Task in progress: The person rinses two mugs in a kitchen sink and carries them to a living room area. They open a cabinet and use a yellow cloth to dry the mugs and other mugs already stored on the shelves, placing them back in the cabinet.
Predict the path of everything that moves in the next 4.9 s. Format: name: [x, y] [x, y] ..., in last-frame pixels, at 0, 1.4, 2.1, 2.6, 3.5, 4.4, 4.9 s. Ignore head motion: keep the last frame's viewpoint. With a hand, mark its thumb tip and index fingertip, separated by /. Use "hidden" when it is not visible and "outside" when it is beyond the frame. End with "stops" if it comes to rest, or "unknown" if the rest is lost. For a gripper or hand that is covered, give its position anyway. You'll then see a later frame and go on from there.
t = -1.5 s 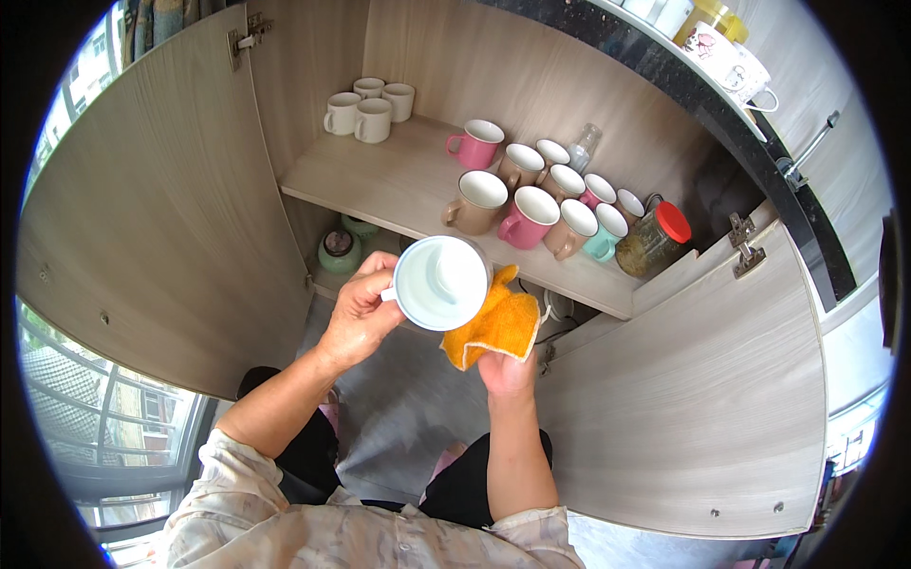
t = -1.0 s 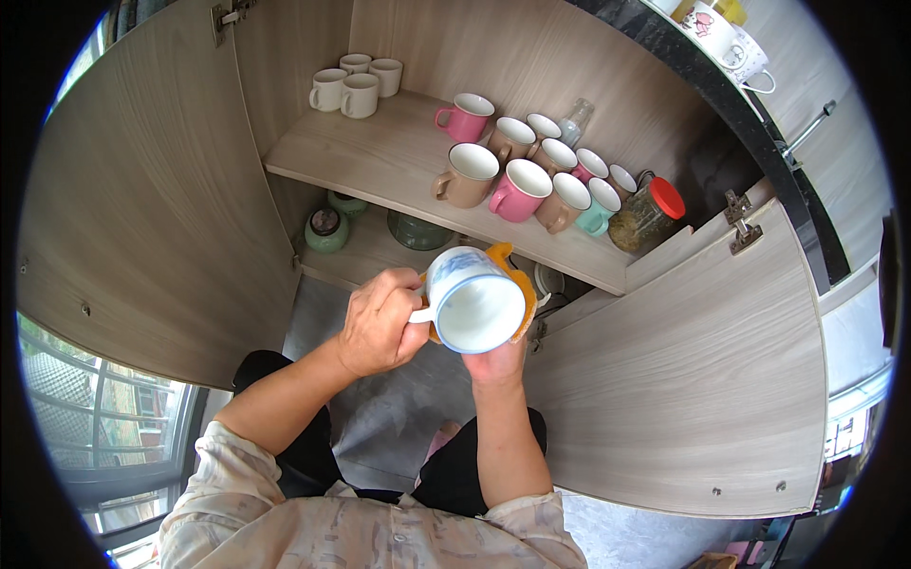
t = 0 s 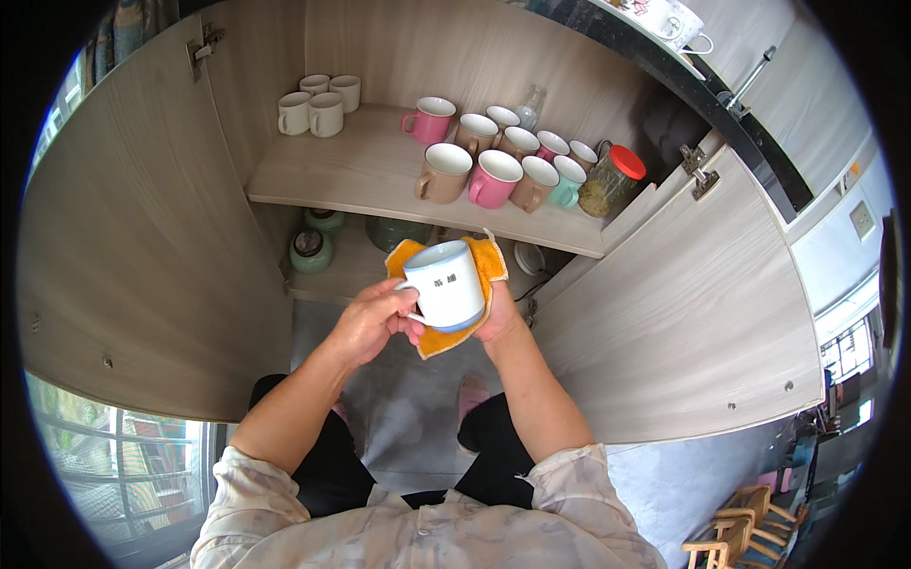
white mug with blue trim: [446, 286] [377, 257] [381, 270] [407, 249] [396, 246] [444, 295] [302, 148]
yellow-orange cloth: [481, 270] [424, 254] [420, 251] [453, 228] [454, 235] [483, 248] [479, 271]
left hand: [412, 287]/[421, 294] [341, 244]/[369, 243] [349, 249]/[373, 244] [406, 265]/[406, 244] [357, 246]/[383, 232] [402, 272]/[406, 295] [286, 158]/[289, 165]
right hand: [479, 248]/[441, 252] [400, 277]/[400, 254] [420, 252]/[416, 236] [454, 235]/[438, 225] [436, 241]/[416, 229] [498, 232]/[487, 229] [498, 245]/[483, 243]

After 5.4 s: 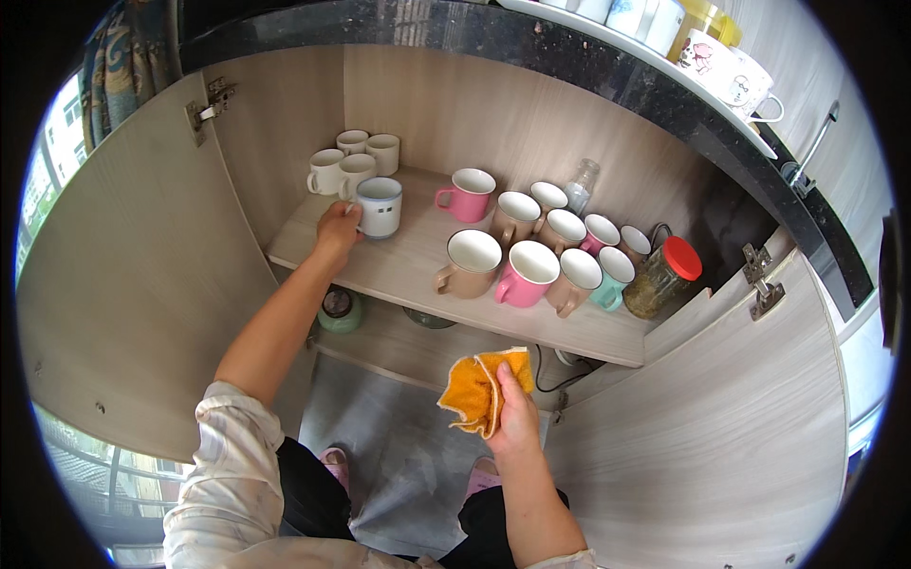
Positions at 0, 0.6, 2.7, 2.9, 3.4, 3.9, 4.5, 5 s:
white mug with blue trim: [379, 208] [410, 165] [418, 161] stops
yellow-orange cloth: [483, 388] [474, 378] [489, 329] [512, 342] [414, 389] [444, 391] [471, 366] [426, 376]
brown mug with white inside: [471, 263] [471, 263] [456, 374] [456, 377] [434, 382] [415, 387] [417, 384] [415, 413]
left hand: [356, 205]/[358, 213] [402, 171]/[395, 176] [437, 378]/[430, 391] [431, 376]/[424, 395] [414, 429]/[410, 403] [419, 428]/[413, 422] [414, 423]/[394, 414] [396, 414]/[393, 404]
right hand: [506, 366]/[491, 359] [495, 357]/[483, 351] [511, 338]/[485, 326] [507, 332]/[495, 325] [440, 423]/[414, 382] [461, 379]/[466, 375] [440, 381]/[456, 379] [436, 407]/[440, 392]

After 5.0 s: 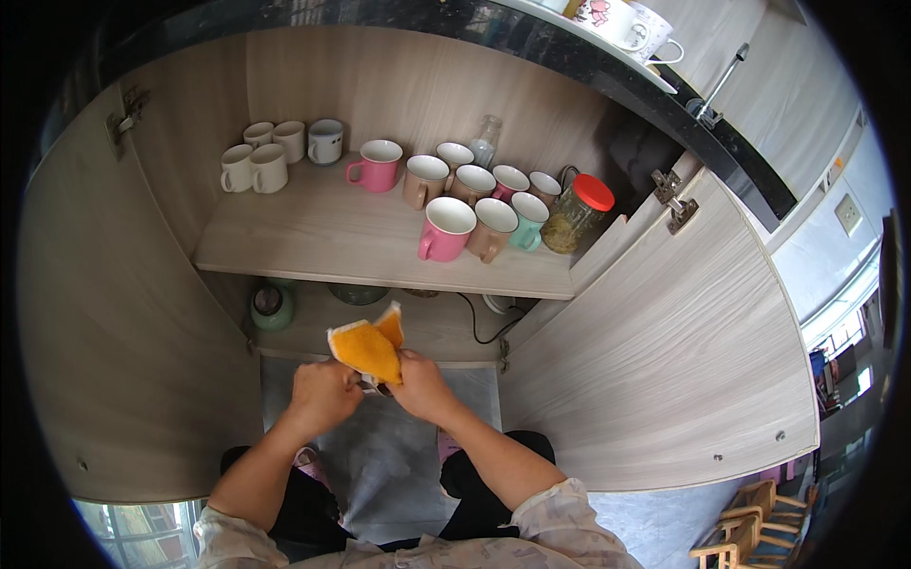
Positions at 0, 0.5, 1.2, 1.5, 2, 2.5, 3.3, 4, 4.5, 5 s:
yellow-orange cloth: [369, 346] [416, 356] [383, 425] [385, 391] [401, 443] [368, 378] [340, 356] [408, 332] [374, 357] [386, 365]
brown mug with white inside: [369, 381] [369, 382] [360, 400] [362, 382] [351, 399] [344, 374] [330, 370] [320, 351] [346, 359] [296, 350]
left hand: [350, 388]/[345, 380] [379, 383]/[356, 371] [373, 342]/[371, 370] [353, 339]/[351, 350] [363, 338]/[355, 359] [328, 324]/[335, 329] [314, 322]/[312, 329] [285, 284]/[305, 316] [324, 309]/[321, 327] [241, 287]/[276, 312]
right hand: [385, 374]/[386, 358] [394, 389]/[383, 369] [387, 428]/[374, 411] [356, 386]/[341, 375] [373, 410]/[364, 403] [363, 371]/[348, 353] [324, 381]/[325, 363] [431, 345]/[392, 313] [359, 351]/[373, 329] [394, 340]/[374, 333]

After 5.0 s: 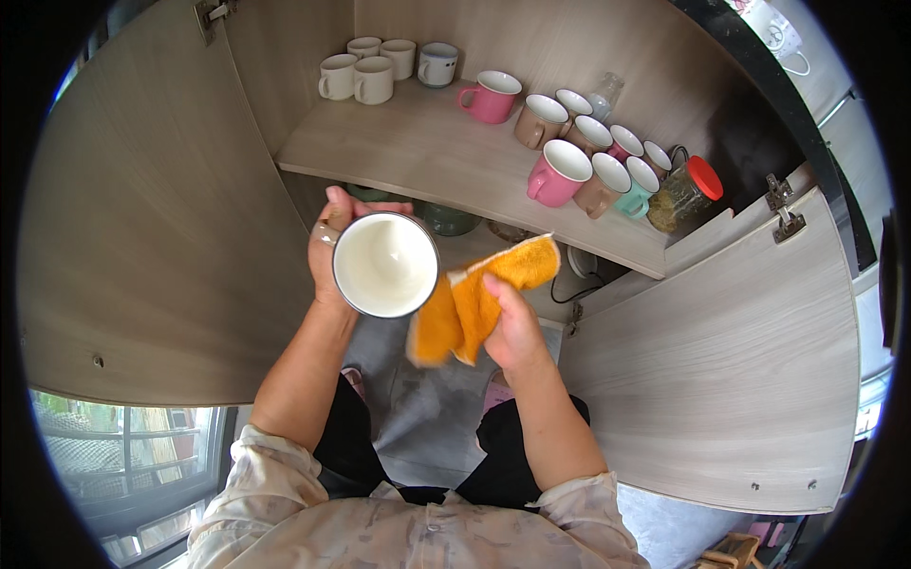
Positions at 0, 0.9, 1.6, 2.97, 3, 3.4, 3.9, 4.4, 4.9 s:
yellow-orange cloth: [474, 300] [461, 323] [511, 300] [479, 297] [481, 294] [494, 277] [532, 262] [537, 242] [448, 253]
brown mug with white inside: [384, 263] [503, 287] [427, 118] [407, 88] stops
pink mug with white inside: [494, 97] [494, 97] [494, 97] [482, 98] [485, 98] [480, 105] [477, 230] [478, 242] [492, 293]
left hand: [334, 186]/[368, 219] [463, 258]/[459, 246] [392, 115]/[405, 137] [463, 95]/[451, 94] [463, 94]/[452, 96] [452, 108]/[448, 121] [465, 237]/[459, 267] [488, 274]/[487, 282] [471, 307]/[433, 314]
right hand: [490, 275]/[468, 263] [507, 260]/[491, 261] [546, 263]/[517, 266] [504, 264]/[480, 267] [504, 265]/[480, 267] [515, 263]/[493, 257] [523, 258]/[490, 243] [522, 255]/[493, 242] [506, 250]/[472, 252]

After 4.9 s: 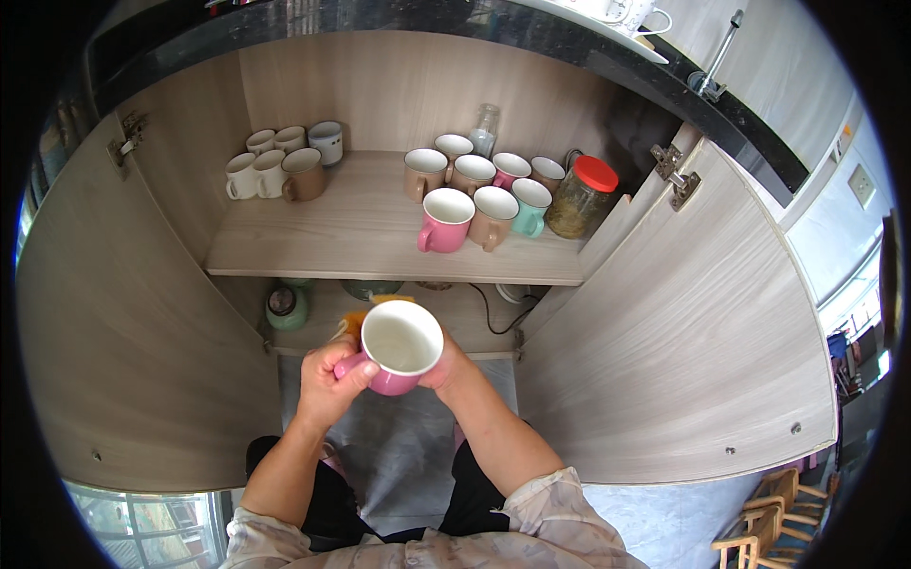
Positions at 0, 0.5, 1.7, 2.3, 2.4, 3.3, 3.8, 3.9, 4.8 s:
yellow-orange cloth: [356, 321] [403, 319] [421, 363] [416, 384] [413, 372] [419, 373] [381, 359] [378, 344] [387, 324]
pink mug with white inside: [399, 349] [411, 359] [376, 374] [375, 393] [375, 392] [380, 391] [347, 356] [328, 339] [352, 345]
left hand: [379, 365]/[351, 378] [384, 379]/[369, 377] [375, 382]/[357, 334] [379, 345]/[385, 364] [378, 338]/[392, 361] [373, 344]/[379, 354] [318, 315]/[336, 315] [291, 301]/[319, 305] [310, 308]/[325, 310]
right hand: [405, 307]/[377, 316] [411, 322]/[397, 342] [406, 373]/[383, 348] [385, 421]/[383, 411] [413, 415]/[408, 410] [387, 407]/[378, 395] [363, 361]/[345, 337] [389, 351]/[375, 321] [373, 323]/[374, 304]

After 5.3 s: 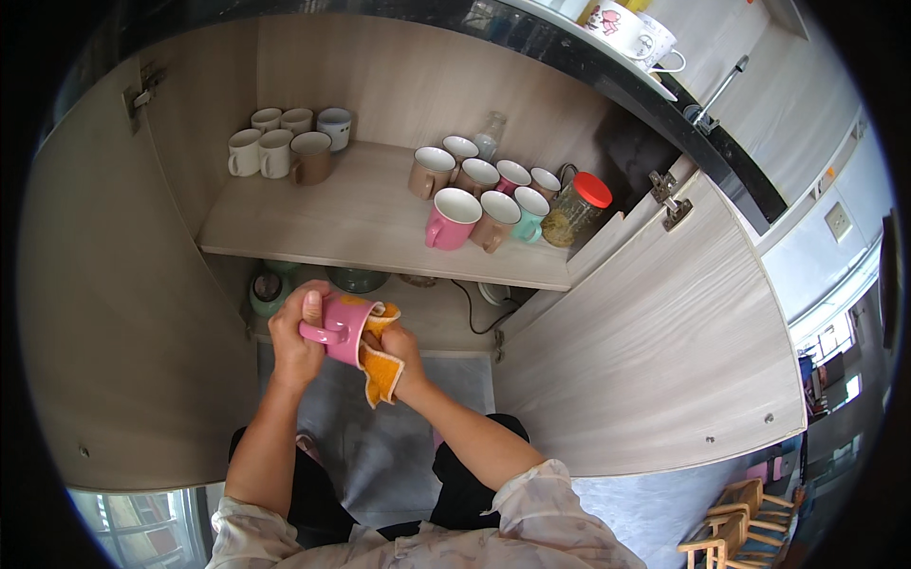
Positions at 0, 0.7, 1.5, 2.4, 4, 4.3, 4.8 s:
yellow-orange cloth: [380, 361] [393, 365] [408, 367] [419, 346] [422, 277] stops
pink mug with white inside: [346, 329] [358, 344] [388, 344] [387, 332] [363, 272] [364, 269] [363, 258]
left hand: [316, 291]/[322, 287] [315, 291]/[341, 307] [356, 355]/[353, 346] [366, 348]/[373, 351] [341, 297]/[351, 310] [342, 294]/[352, 307] [341, 284]/[352, 298]
right hand: [352, 335]/[367, 324] [378, 315]/[352, 315] [393, 316]/[376, 317] [393, 303]/[380, 304] [422, 263]/[448, 240] stops

